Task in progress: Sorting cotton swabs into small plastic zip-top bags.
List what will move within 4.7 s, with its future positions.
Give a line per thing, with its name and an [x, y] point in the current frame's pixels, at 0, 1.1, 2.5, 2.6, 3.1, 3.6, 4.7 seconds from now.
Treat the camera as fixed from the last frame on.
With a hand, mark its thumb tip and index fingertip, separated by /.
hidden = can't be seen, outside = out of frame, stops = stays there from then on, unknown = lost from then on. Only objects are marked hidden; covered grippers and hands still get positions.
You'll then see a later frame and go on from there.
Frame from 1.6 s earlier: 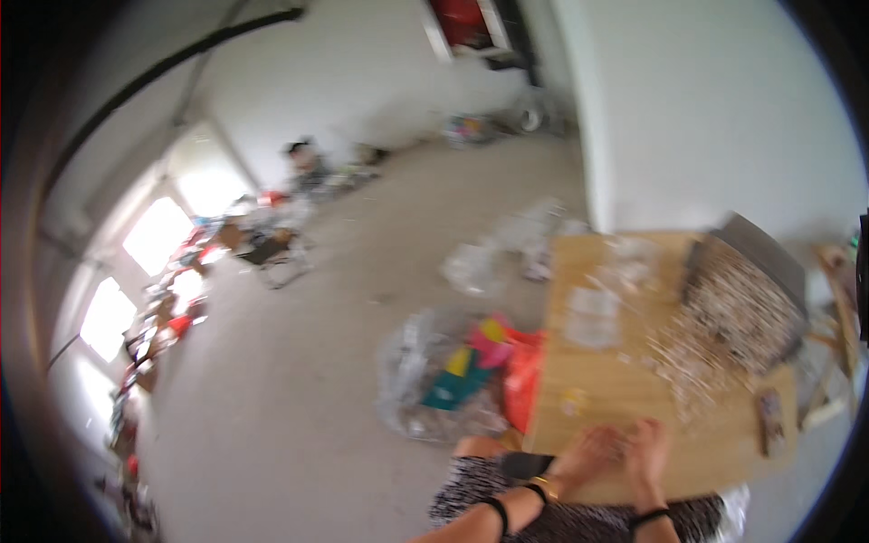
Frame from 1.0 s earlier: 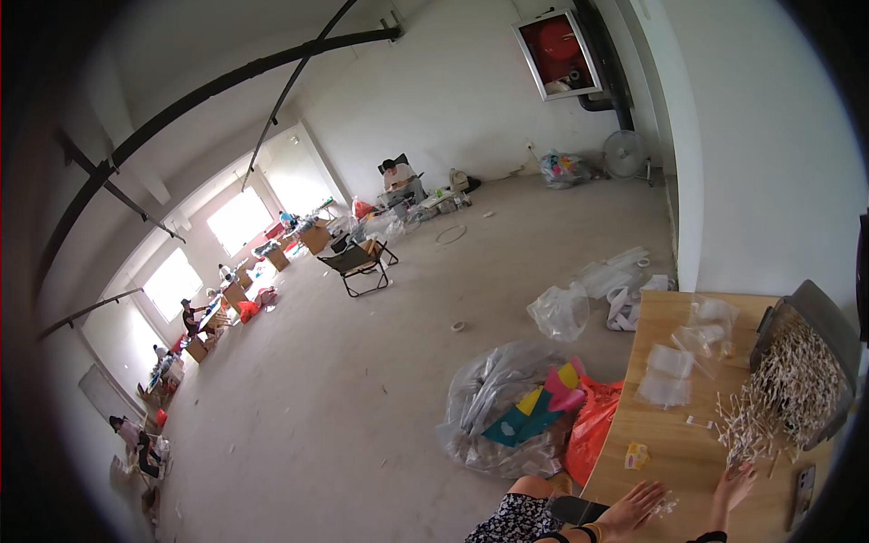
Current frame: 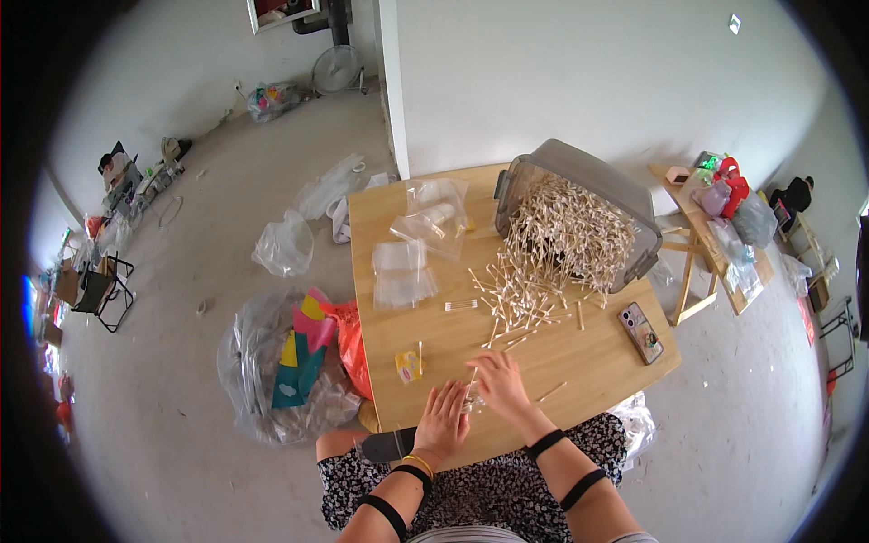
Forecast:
right hand: [483, 381]/[474, 360] [493, 379]/[494, 376] [541, 374]/[540, 368] [526, 363]/[525, 359] [519, 354]/[515, 336] [466, 390]/[463, 382] [481, 378]/[481, 377]

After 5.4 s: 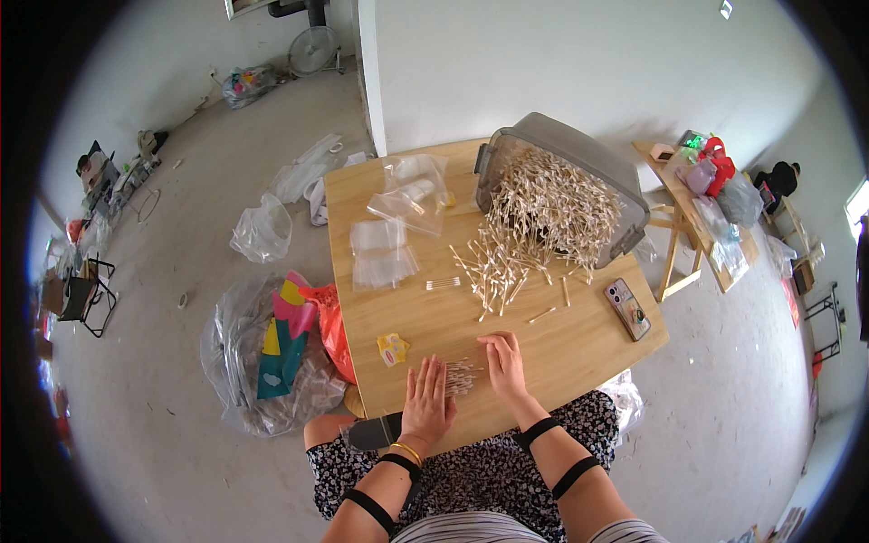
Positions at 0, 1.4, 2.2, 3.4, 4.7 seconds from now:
bunch of cotton swabs: [459, 377] [450, 375] [447, 382] hidden [441, 362]
right hand: [488, 344]/[482, 338] [496, 369]/[503, 352] stops

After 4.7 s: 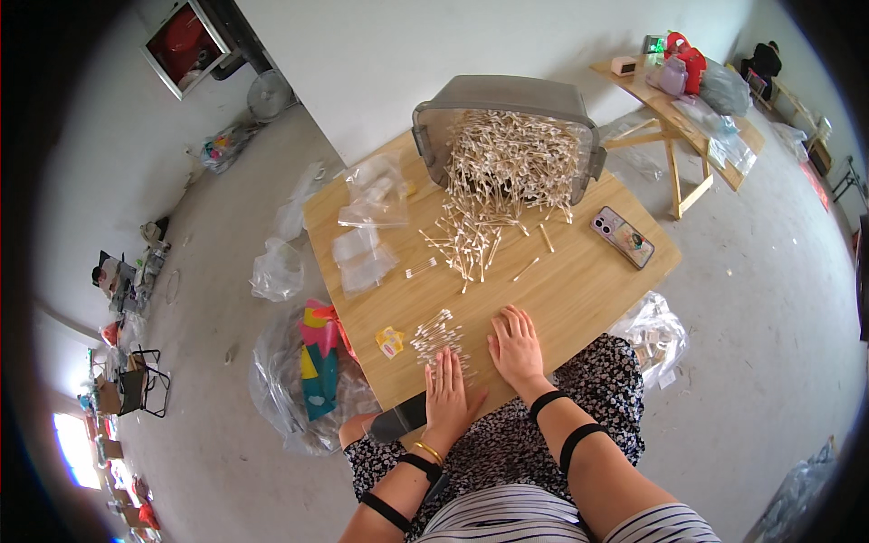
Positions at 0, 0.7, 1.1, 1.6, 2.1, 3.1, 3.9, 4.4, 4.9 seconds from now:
right hand: [492, 337]/[496, 317] [491, 336]/[494, 315] [492, 336]/[495, 315] [495, 334]/[498, 316] [495, 337]/[499, 319] [495, 337]/[498, 317] [493, 337]/[498, 317] [497, 335]/[500, 316] [476, 350]/[471, 336]

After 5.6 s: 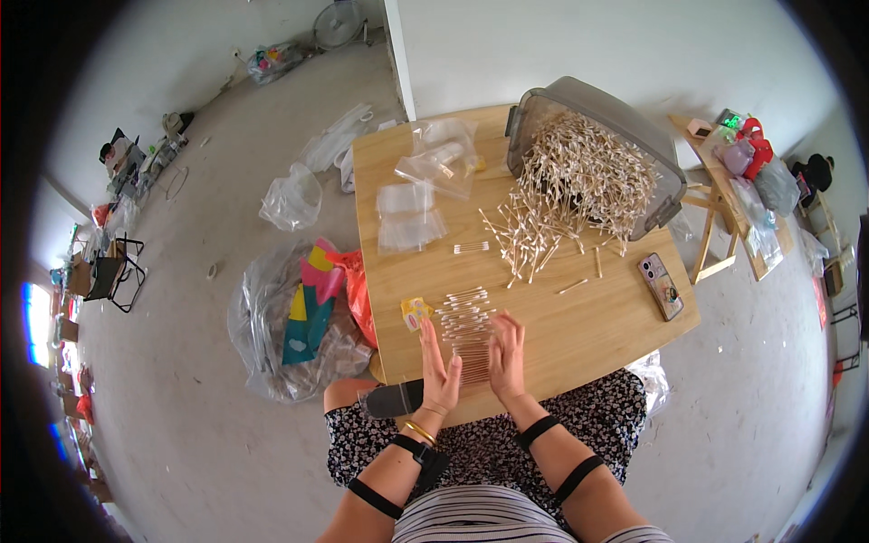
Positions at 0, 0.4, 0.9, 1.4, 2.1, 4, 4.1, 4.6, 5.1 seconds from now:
small bunch of cotton swabs: hidden hidden hidden hidden hidden [526, 266] [525, 266] [495, 279] [485, 282]
left hand: [461, 359]/[428, 321] [482, 350]/[450, 309] [459, 320]/[427, 288] [477, 313]/[449, 280] [490, 327]/[464, 286] [491, 312]/[472, 274] stops
right hand: [490, 340]/[490, 318] [477, 329]/[474, 306] [488, 300]/[485, 284] [467, 306]/[464, 284] [514, 334]/[519, 315] [539, 273]/[541, 262] [540, 272]/[542, 259] [508, 268]/[515, 263] [491, 278]/[493, 274]

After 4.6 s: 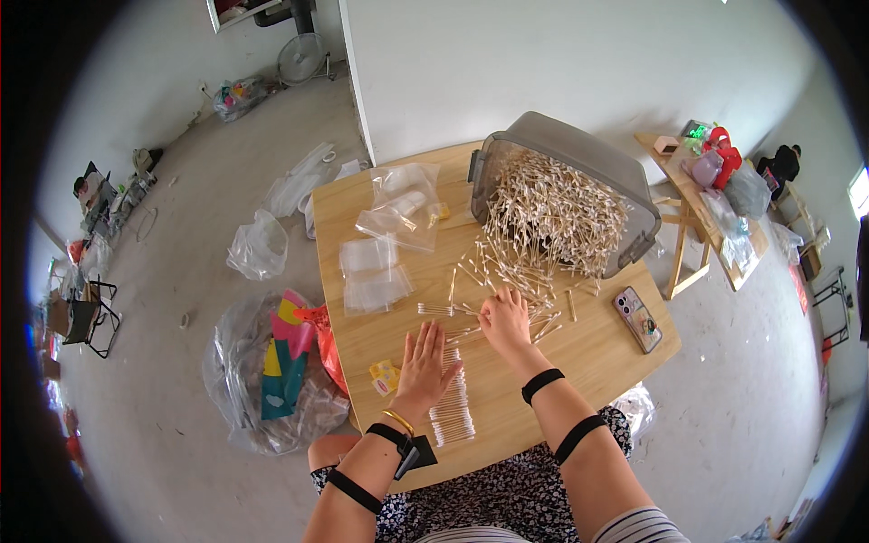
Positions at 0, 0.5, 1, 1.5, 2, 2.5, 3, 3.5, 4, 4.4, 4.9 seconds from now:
small bunch of cotton swabs: [468, 330] [459, 335] [465, 338] [461, 329] [450, 325] [451, 328] [459, 332] [459, 333] [451, 327] [447, 325] [444, 319]
left hand: [461, 363]/[438, 328] [463, 368]/[444, 330] [463, 369]/[446, 332] [459, 344]/[444, 306] [459, 330]/[434, 301] [448, 322]/[429, 295] [463, 346]/[445, 310] [464, 359]/[445, 316] [463, 351]/[447, 313] [466, 342]/[442, 306] [442, 322]/[423, 294]
right hand: [481, 317]/[487, 312] [464, 330]/[466, 326] [471, 300]/[470, 299] [484, 316]/[486, 312] [457, 324]/[456, 317] [465, 318]/[461, 303] [478, 326]/[471, 309] [476, 342]/[474, 322] [471, 319]/[464, 304] [488, 324]/[482, 310] [451, 314]/[451, 296]

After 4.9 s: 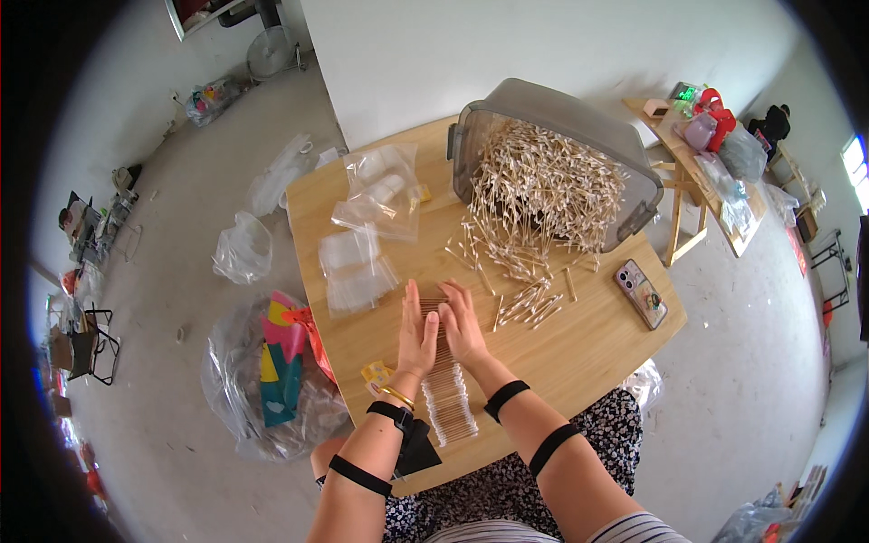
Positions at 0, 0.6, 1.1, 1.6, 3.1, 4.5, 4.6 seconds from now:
bunch of cotton swabs: [447, 394] [447, 394] [444, 394] [447, 388] [445, 386] [442, 374] [442, 374]
left hand: [431, 314]/[409, 285] [421, 419]/[406, 387] [424, 464]/[421, 449] [434, 458]/[429, 442] [463, 439]/[439, 408] [380, 372]/[367, 362] [383, 372]/[371, 365]
right hand: [440, 305]/[439, 284] [487, 372]/[485, 359] [465, 434]/[458, 411] [460, 421]/[453, 399] [467, 444]/[478, 399] unknown

